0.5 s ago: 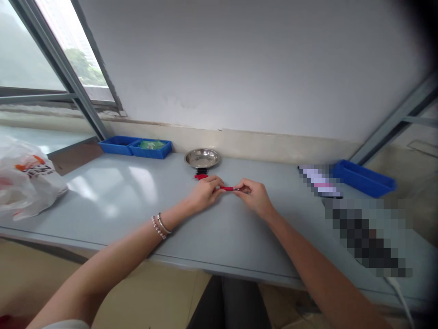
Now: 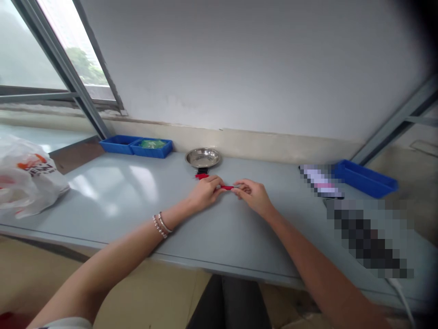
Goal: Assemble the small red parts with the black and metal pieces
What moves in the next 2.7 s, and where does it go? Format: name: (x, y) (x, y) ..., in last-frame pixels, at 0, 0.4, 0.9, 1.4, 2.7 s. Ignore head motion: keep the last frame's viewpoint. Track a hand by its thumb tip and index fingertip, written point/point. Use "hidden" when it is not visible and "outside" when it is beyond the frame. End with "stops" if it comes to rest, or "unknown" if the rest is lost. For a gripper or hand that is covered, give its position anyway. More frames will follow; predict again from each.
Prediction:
red pen-like piece with metal tip: (227, 187) (227, 187) (227, 188) (203, 175) (201, 170)
left hand: (225, 189)/(224, 188) (226, 189)/(224, 188) (225, 189)/(224, 188) (201, 176)/(200, 175) (199, 172)/(200, 173)
right hand: (232, 189)/(234, 188) (232, 188)/(234, 189) (233, 188)/(237, 195) (240, 183)/(239, 187) (240, 189)/(238, 192)

